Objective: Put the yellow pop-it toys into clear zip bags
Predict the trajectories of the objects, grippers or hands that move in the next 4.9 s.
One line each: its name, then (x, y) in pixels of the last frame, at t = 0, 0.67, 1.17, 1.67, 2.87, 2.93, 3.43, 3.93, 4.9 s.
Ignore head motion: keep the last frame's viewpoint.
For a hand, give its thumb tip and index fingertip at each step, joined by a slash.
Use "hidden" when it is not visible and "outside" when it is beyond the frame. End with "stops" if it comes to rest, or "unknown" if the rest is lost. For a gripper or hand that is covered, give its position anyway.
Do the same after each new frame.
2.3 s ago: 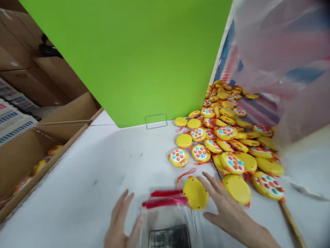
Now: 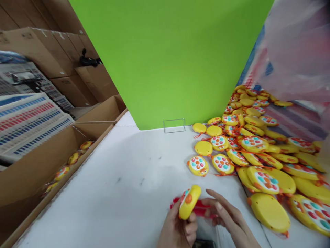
yellow duck pop-it toy: (190, 202) (204, 209) (212, 213) (212, 213) (150, 160) stops
yellow duck pop-it toy: (198, 165) (198, 165) (198, 165) (198, 165) (198, 189) (198, 191) (210, 200) (203, 200) (168, 165)
yellow duck pop-it toy: (204, 148) (204, 148) (204, 148) (204, 148) (204, 148) (204, 148) (204, 148) (204, 148) (197, 153)
left hand: (185, 198)/(194, 211) (190, 201)/(201, 209) (210, 224)/(202, 200) (212, 224)/(211, 209) (192, 185)/(189, 174) (192, 185)/(190, 175) (202, 211)/(194, 182) (201, 215)/(199, 197) unknown
right hand: (217, 203)/(207, 193) (207, 222)/(203, 204) unknown

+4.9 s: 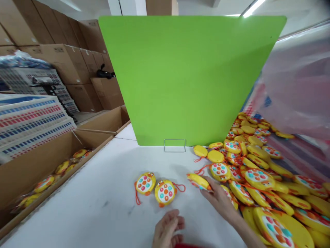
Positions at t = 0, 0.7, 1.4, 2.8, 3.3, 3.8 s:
yellow duck pop-it toy: (199, 183) (210, 241) (187, 231) (181, 159) stops
yellow duck pop-it toy: (229, 197) (229, 197) (229, 197) outside outside outside
right hand: (205, 189)/(200, 177) (222, 232)/(212, 227) (219, 237)/(215, 220) outside/(208, 239) outside/(215, 237) outside/(222, 240)

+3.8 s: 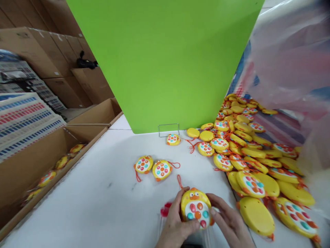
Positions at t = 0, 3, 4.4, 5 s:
yellow duck pop-it toy: (196, 209) (182, 181) stops
yellow duck pop-it toy: (251, 184) (205, 204) (202, 199) (174, 152)
yellow duck pop-it toy: (257, 216) (257, 216) (257, 216) (251, 210)
left hand: (198, 221)/(187, 188) (195, 188)/(208, 207) (194, 195)/(190, 185) (172, 176)/(172, 173)
right hand: (213, 207)/(208, 196) (211, 214)/(208, 199) (229, 209)/(223, 196) (246, 216)/(251, 196)

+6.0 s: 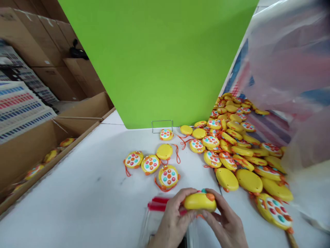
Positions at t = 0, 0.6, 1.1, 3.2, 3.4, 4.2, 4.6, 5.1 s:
yellow duck pop-it toy: (200, 201) (194, 194) hidden (154, 148) (146, 145) stops
yellow duck pop-it toy: (227, 179) (227, 179) (227, 179) (226, 177) (220, 181) (202, 186) (188, 200) (170, 195)
left hand: (199, 212)/(198, 194) (189, 194)/(187, 181) unknown
right hand: (204, 212)/(206, 193) (208, 197)/(207, 185) (215, 205)/(214, 198) (231, 180)/(232, 173) (232, 184)/(229, 181) (212, 191)/(206, 186) (200, 221)/(201, 202) unknown

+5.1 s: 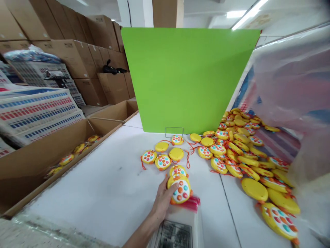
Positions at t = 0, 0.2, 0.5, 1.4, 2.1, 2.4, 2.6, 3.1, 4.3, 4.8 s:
yellow duck pop-it toy: (179, 189) (172, 169) (167, 153) (171, 145) stops
yellow duck pop-it toy: (218, 149) (218, 149) (218, 149) (199, 171) (192, 191) (170, 156) (169, 153) stops
yellow duck pop-it toy: (195, 138) (195, 138) (195, 138) (195, 138) (195, 138) (195, 138) (194, 137) (192, 146) (177, 169) (181, 146)

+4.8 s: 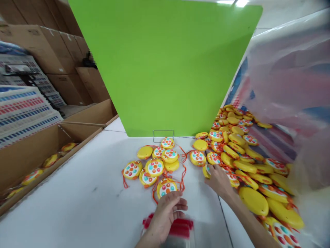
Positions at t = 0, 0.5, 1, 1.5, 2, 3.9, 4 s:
yellow duck pop-it toy: (170, 156) (180, 151) stops
yellow duck pop-it toy: (209, 171) (200, 180) (199, 177) (204, 182) (208, 200) (188, 199) (191, 203)
left hand: (180, 196)/(181, 195) (189, 187)/(188, 186) (198, 178)/(198, 179) (200, 187)/(198, 186) (203, 204)/(198, 186) (182, 191)/(188, 207) (183, 192)/(190, 210)
right hand: (208, 177)/(206, 166) (200, 198)/(197, 189) (207, 194)/(205, 182) (202, 193)/(205, 183) (215, 211)/(215, 197) (191, 207)/(186, 195) (192, 211)/(188, 201)

